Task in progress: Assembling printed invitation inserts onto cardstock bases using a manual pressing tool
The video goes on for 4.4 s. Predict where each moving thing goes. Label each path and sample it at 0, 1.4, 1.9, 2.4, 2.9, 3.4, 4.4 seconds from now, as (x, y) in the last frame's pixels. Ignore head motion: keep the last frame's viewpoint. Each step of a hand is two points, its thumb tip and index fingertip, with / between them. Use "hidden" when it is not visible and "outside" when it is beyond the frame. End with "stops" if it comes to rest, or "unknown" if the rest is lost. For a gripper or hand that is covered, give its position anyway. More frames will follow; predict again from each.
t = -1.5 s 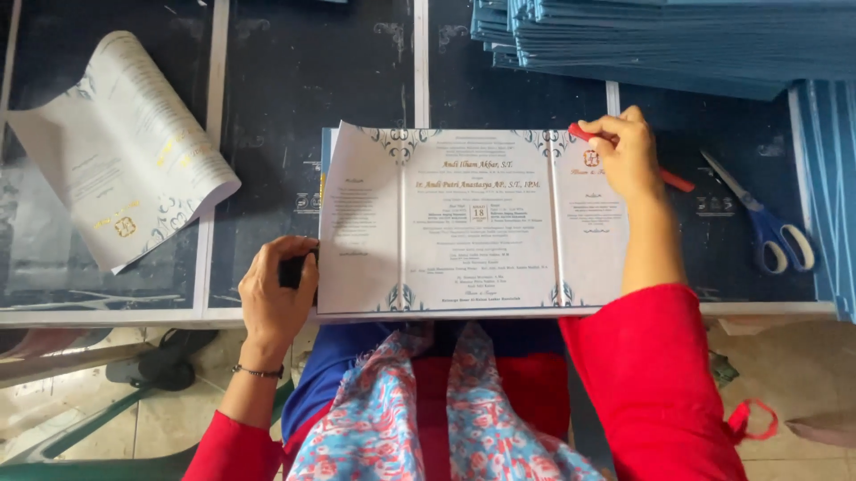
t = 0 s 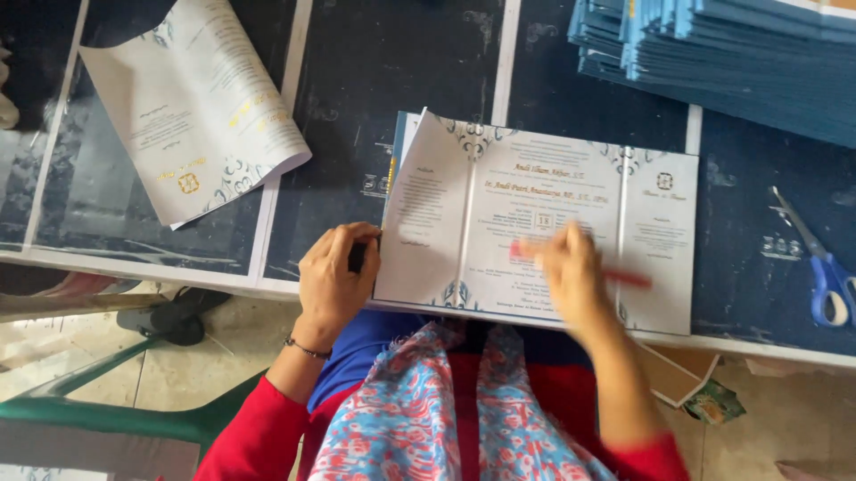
red pressing tool: (588, 266) (497, 300) (494, 212) (493, 138) (490, 165) (469, 238) (493, 147)
left hand: (373, 240)/(374, 234) (372, 241)/(370, 236) (373, 239)/(373, 235) (372, 241)/(371, 234) (360, 240)/(356, 223) (362, 244)/(355, 223) (387, 261)/(391, 243)
right hand: (543, 253)/(523, 251) (446, 296)/(421, 288) (443, 209)/(426, 204) (448, 127)/(433, 115) (451, 155)/(432, 154) (417, 245)/(403, 245) (492, 171)/(486, 144)

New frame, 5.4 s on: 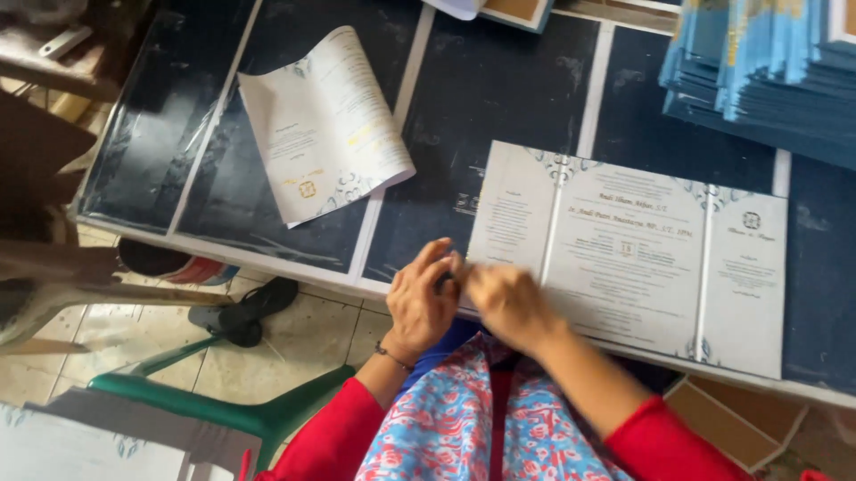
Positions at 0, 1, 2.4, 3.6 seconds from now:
red pressing tool: hidden hidden (764, 194) (589, 257)
printed invitation mounted on blue cardstock: (626, 257) (706, 285) (650, 263) (703, 281)
left hand: (450, 279)/(449, 259) (597, 301)/(584, 241) (509, 245)/(499, 193) (513, 267)/(479, 199)
right hand: (471, 287)/(459, 281) (594, 320)/(592, 288) (756, 212)/(767, 188) (576, 283)/(583, 257)

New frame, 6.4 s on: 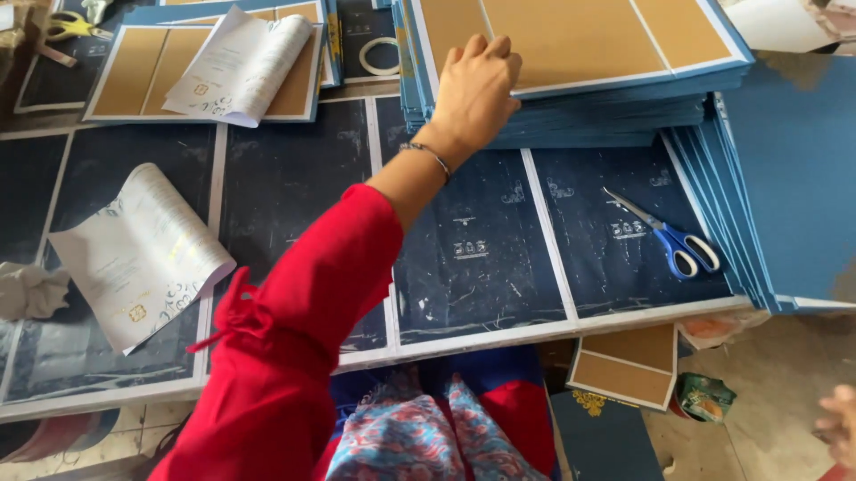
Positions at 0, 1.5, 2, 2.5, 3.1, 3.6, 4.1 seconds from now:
red pressing tool: hidden (594, 317) (553, 246) (528, 206) (570, 347) (559, 345) (421, 346)
blue-edged brown cardstock base: (575, 37) (431, 285) (410, 264) (412, 257) (405, 260) (405, 262) (386, 264)
left hand: (516, 100)/(508, 77) (402, 366)/(379, 349) (405, 328)/(388, 277) (418, 329)/(396, 253) (421, 331)/(398, 256) (405, 352)/(386, 265) (376, 364)/(367, 283)
right hand: (834, 388)/(829, 381) (576, 319)/(607, 325) (528, 213)/(539, 224) (489, 193)/(495, 190) (519, 332)/(541, 340) (508, 311)/(532, 322) (376, 348)/(385, 346)

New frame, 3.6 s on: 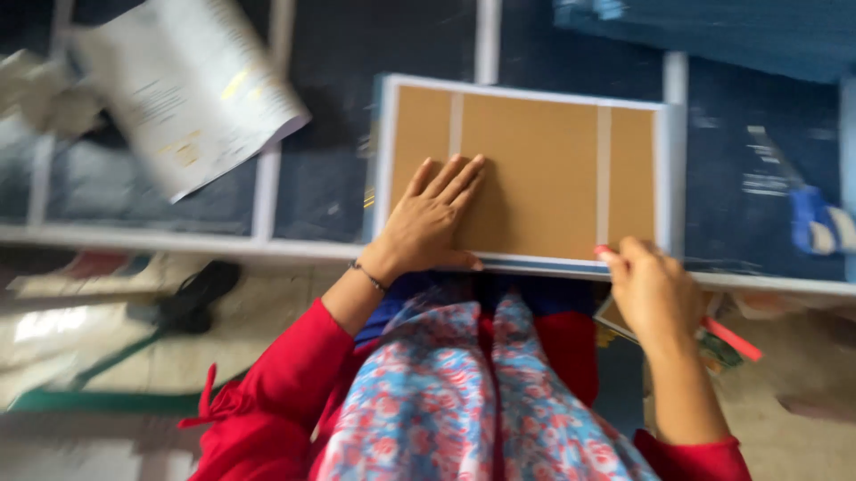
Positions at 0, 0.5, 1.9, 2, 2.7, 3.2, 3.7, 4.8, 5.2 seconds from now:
red pressing tool: (689, 313) (533, 280) (626, 171) (702, 196) (722, 178) (721, 165) stops
blue-handled scissors: (804, 198) (804, 198) (804, 198) (804, 198) (804, 198) (787, 235) (778, 280) (663, 299) (630, 310)
blue-edged brown cardstock base: (526, 176) (534, 176) (532, 176) (526, 175) (450, 169) (446, 156) (445, 151) (445, 155) (442, 160)
left hand: (479, 271)/(483, 171) (447, 277)/(455, 187) (445, 226)/(422, 159) (435, 211)/(418, 144) (633, 183)/(636, 149) (583, 267)/(597, 254) (581, 266)/(589, 255) (589, 259)/(575, 266) (548, 352)/(552, 331)
right hand: (603, 253)/(626, 270) (454, 262)/(465, 262) (587, 173)/(615, 173) (658, 197)/(691, 202) (720, 147)/(731, 141) (795, 269)/(800, 249) (767, 309)/(781, 309) (644, 339)/(670, 320) (611, 358)/(645, 324)

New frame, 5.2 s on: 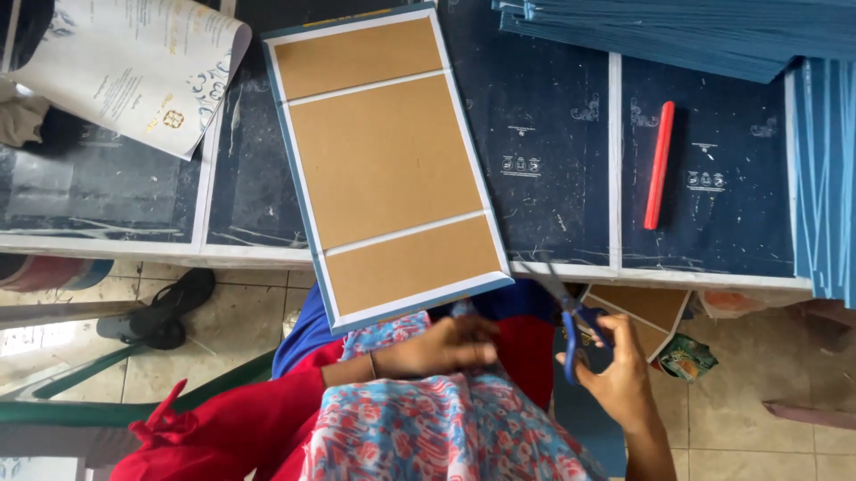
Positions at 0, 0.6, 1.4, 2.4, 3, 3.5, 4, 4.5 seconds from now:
red pressing tool: (659, 164) (659, 164) (659, 164) (541, 213) (603, 296) (623, 221) (563, 236) (492, 245)
blue-handled scissors: (572, 310) (535, 300) (702, 220) (755, 163) stops
blue-edged brown cardstock base: (385, 163) (385, 160) (388, 158) (392, 159) (452, 200) (447, 182) (429, 191) (429, 191)
loose printed invitation sheet: (136, 69) (136, 69) (136, 69) (136, 69) (136, 69) (132, 55) (159, 58) (361, 171)
left hand: (492, 353)/(501, 333) (462, 287)/(486, 305) (479, 364)/(494, 358) (335, 286)/(349, 269) (440, 246)/(424, 267) (179, 32)/(195, 4) (137, 16)/outside (367, 180)/(348, 123)
right hand: (562, 360)/(595, 324) (548, 344)/(569, 319) (696, 243)/(709, 243) (519, 241)/(521, 238) (575, 294)/(592, 271) (593, 225)/(601, 229) (531, 227)/(534, 206) (455, 244)/(462, 244)

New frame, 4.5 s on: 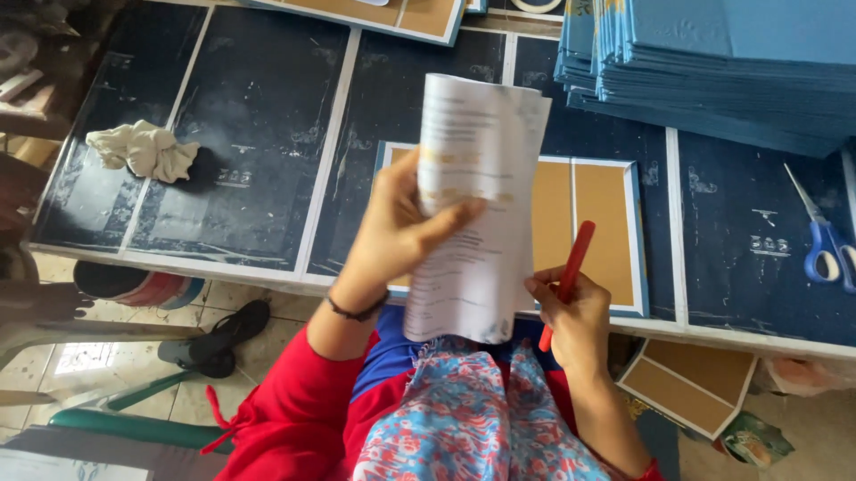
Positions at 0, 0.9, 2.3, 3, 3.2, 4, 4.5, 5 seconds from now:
red pressing tool: (567, 283) hidden hidden (668, 268) (669, 267) (676, 276) (672, 273) (678, 290)
loose printed invitation sheet: (475, 207) (619, 250) (486, 215) (498, 208) (497, 207) (500, 222) (496, 216) (513, 222)
left hand: (488, 213)/(477, 169) (490, 237)/(485, 232) (371, 263)/(361, 264) (361, 264)/(353, 262) (363, 262)/(353, 262) (480, 225)/(463, 194) (551, 224)/(535, 158) (461, 207)/(424, 151)
right hand: (527, 282)/(533, 283) (630, 194)/(635, 210) unknown

